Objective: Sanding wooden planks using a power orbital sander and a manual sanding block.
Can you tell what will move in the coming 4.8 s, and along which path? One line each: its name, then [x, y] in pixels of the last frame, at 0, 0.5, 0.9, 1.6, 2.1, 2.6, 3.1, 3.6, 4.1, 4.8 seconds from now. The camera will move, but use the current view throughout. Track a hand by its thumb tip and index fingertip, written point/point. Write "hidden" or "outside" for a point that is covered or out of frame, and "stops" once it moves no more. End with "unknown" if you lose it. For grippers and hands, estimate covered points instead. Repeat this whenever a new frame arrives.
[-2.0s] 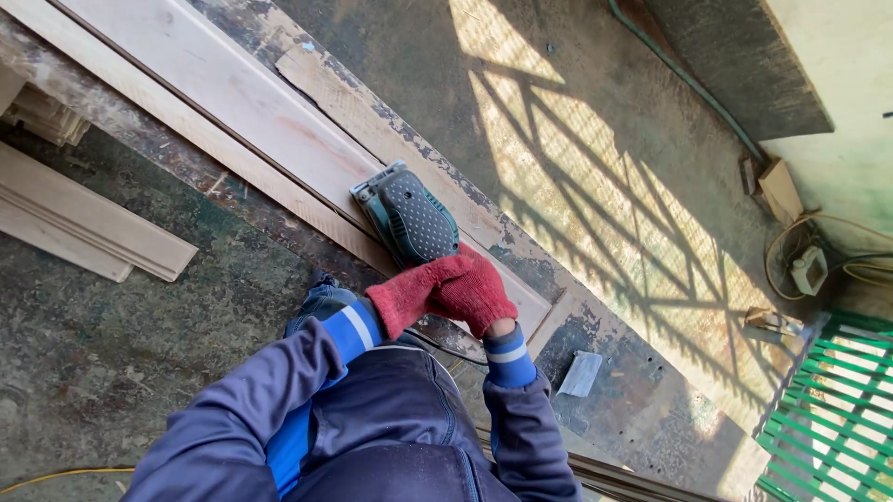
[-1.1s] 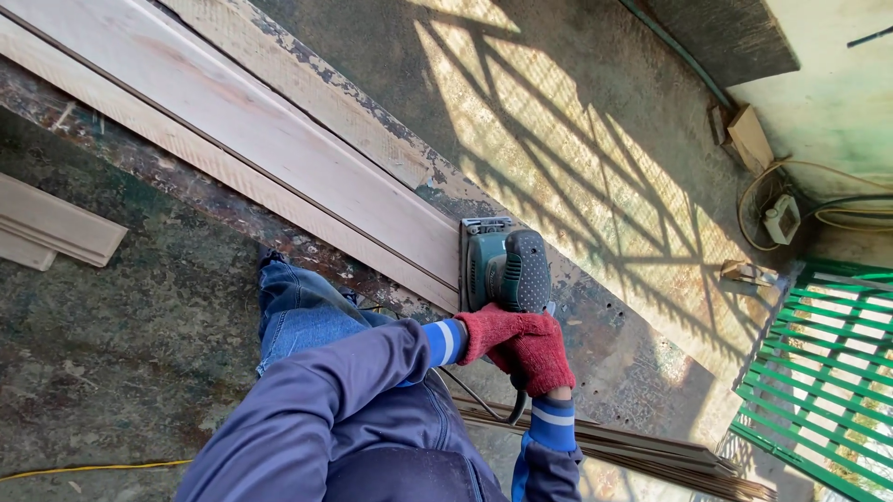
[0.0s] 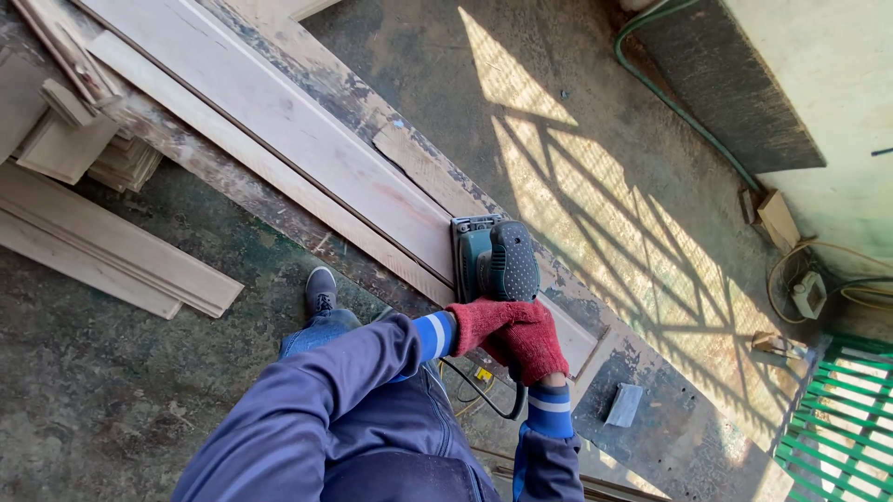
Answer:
teal orbital power sander: [498, 262] [432, 202] [351, 133] [191, 11] outside [186, 30] [363, 160] [492, 282] [557, 338] [515, 312]
left hand: [571, 326]/[531, 321] [465, 237]/[476, 250] [382, 157]/[385, 173] [212, 11]/[245, 41] outside [218, 38]/[251, 66] [400, 200]/[409, 215] [550, 339]/[522, 334] [594, 393]/[562, 397] [431, 193]/[419, 147]
right hand: [492, 311]/[503, 305] [430, 253]/[446, 252] [336, 171]/[355, 177] outside/[181, 14] outside [163, 16]/[186, 40] [361, 184]/[373, 191] [491, 321]/[500, 322] [556, 385]/[556, 392] [516, 359]/[532, 350]

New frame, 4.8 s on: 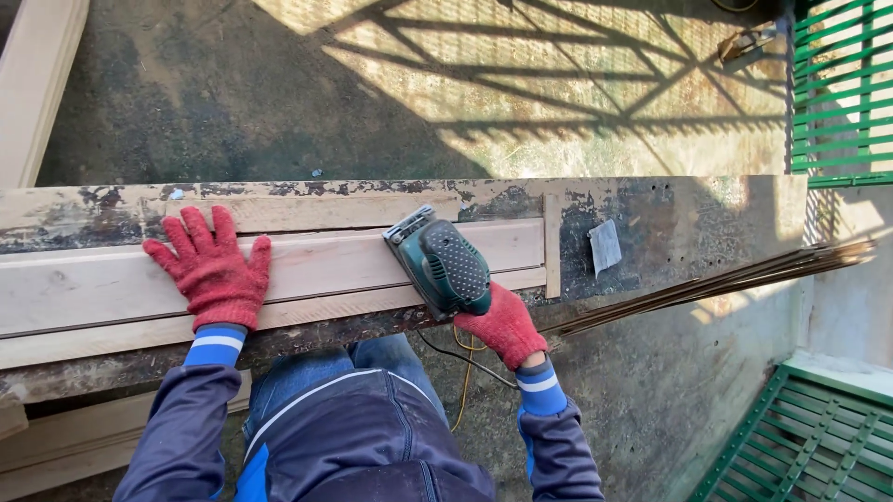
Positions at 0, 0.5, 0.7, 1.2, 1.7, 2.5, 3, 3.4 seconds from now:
teal orbital power sander: [442, 265] [531, 242] [570, 241] [625, 263] [690, 244] stops
light blue sanding block: [604, 247] [604, 247] [604, 247] [604, 247] [604, 247] [619, 244] [489, 241] [374, 246]
left hand: [265, 240]/[215, 204] [277, 241]/[229, 202] [281, 232]/[250, 206] [397, 239]/[353, 213] [396, 236]/[352, 211] [399, 237]/[358, 216] [128, 251]/[54, 223] [108, 253]/[50, 219]
right hand: [458, 322]/[472, 296] [548, 294]/[558, 283] [582, 288]/[591, 282] [640, 309]/[641, 307] [691, 277]/[692, 276] [601, 252]/[605, 237] [445, 249]/[468, 224] [331, 265]/[355, 229]

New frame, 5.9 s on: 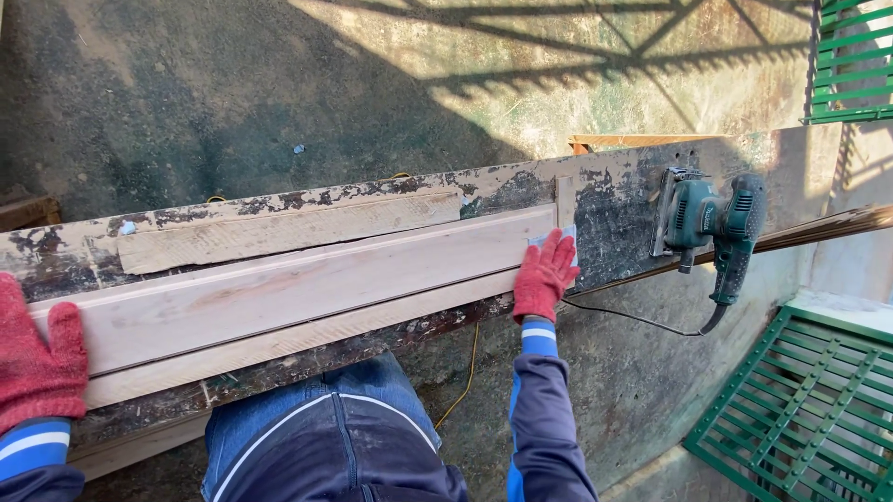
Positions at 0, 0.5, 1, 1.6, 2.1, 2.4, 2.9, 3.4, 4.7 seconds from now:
light blue sanding block: [555, 248] [544, 247] [487, 231] [435, 247] [213, 333] [402, 277] [222, 299] [207, 319] outside
long pale wooden plank: [147, 318] [147, 318] [147, 318] [147, 318] [147, 318] [147, 318] [147, 318] [147, 318] outside
right hand: [526, 252]/[550, 231] [521, 249]/[542, 228] [456, 255]/[473, 223] [409, 280]/[417, 245] [207, 373]/[183, 334] [365, 274]/[391, 247] [187, 330]/[198, 288] [194, 351]/[182, 314] outside

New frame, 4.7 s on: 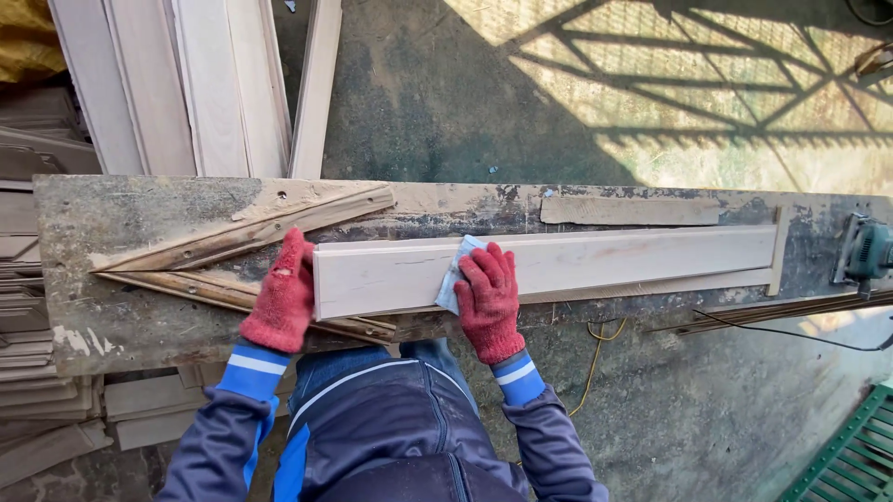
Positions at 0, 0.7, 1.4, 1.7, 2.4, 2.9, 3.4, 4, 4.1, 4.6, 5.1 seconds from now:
light blue sanding block: [466, 275] [564, 278] [383, 302] [440, 297] [539, 277] [436, 311] [433, 306] [361, 325] [360, 327] [388, 325] [461, 288]
long pale wooden plank: [558, 265] [554, 276] [551, 287] stops
left hand: [292, 225]/[319, 253] [266, 252]/[351, 247] [254, 269]/[351, 251] [244, 278]/[349, 249] [253, 278]/[346, 251] [254, 269]/[344, 244] [251, 266]/[342, 241] [254, 269]/[339, 241] [255, 267]/[340, 239] [255, 272]/[343, 245] [248, 271]/[350, 246]
right hand: [448, 284]/[455, 258] [545, 270]/[572, 243] [357, 348]/[351, 297] [400, 329]/[403, 278] [506, 274]/[533, 242] [397, 370]/[392, 330] [394, 367]/[386, 325] [340, 385]/[324, 345] [335, 388]/[315, 352] [360, 391]/[344, 352] [440, 296]/[448, 251]

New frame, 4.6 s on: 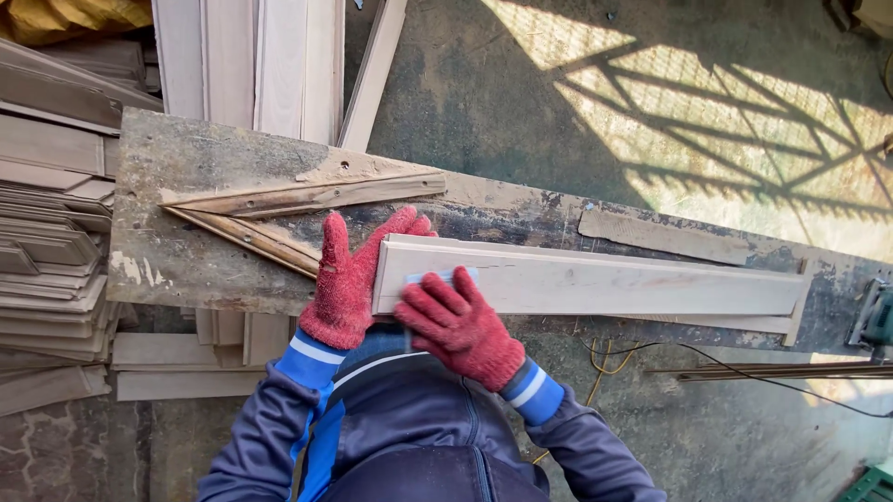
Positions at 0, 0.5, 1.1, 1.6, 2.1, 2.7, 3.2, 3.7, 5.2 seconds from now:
light blue sanding block: [441, 287] [508, 269] [466, 271] [502, 269] [451, 289] [584, 301] [421, 288] [433, 284] [414, 277]
long pale wooden plank: [594, 284] [602, 279] [601, 281] [603, 286] [609, 285] [595, 283] [582, 284] [571, 278] [546, 290]
left hand: [327, 216]/[404, 210] [326, 212]/[412, 211] [325, 222]/[404, 221] [338, 226]/[402, 230] [382, 224]/[405, 230] [377, 257]/[376, 259] [383, 271]/[380, 250] [382, 267]/[376, 256] [492, 351]/[495, 341]
right hand: [406, 344]/[396, 306] [486, 274]/[501, 232] [436, 280]/[448, 231] [469, 284]/[484, 242] [431, 293]/[451, 244] [580, 288]/[604, 277] [403, 289]/[414, 252] [411, 292]/[426, 258] [399, 308]/[391, 262]

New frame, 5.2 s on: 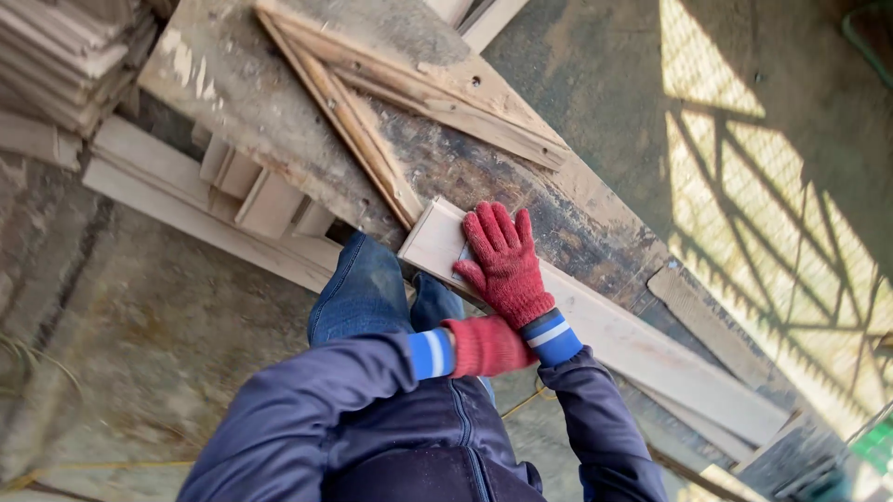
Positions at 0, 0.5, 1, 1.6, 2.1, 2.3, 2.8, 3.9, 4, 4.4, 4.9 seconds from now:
light blue sanding block: [484, 248] [427, 243] [414, 224] [440, 239] [449, 245] [442, 247] [466, 257] [488, 259] [511, 270] [572, 311] [631, 360]
long pale wooden plank: [600, 330] [580, 315] [594, 282] [596, 302] [590, 308] [586, 307] [586, 303] [622, 343] [621, 341] [630, 347] [636, 355]
left hand: [510, 357]/[520, 351] [563, 357]/[573, 284] [569, 284]/[594, 305] [571, 309]/[587, 312] [543, 394]/[550, 360] [550, 410]/[554, 364] [579, 344]/[577, 290] [428, 246]/[399, 242] [429, 251]/[396, 244] [434, 259]/[397, 245] [464, 262]/[456, 236]
right hand: [451, 271]/[468, 219] [399, 284]/[398, 226] [385, 261]/[383, 210] [406, 267]/[405, 218] [415, 273]/[414, 228] [408, 274]/[407, 227] [430, 279]/[431, 234] [444, 272]/[462, 230] [478, 278]/[500, 241] [555, 299]/[596, 290] [619, 333]/[653, 335]

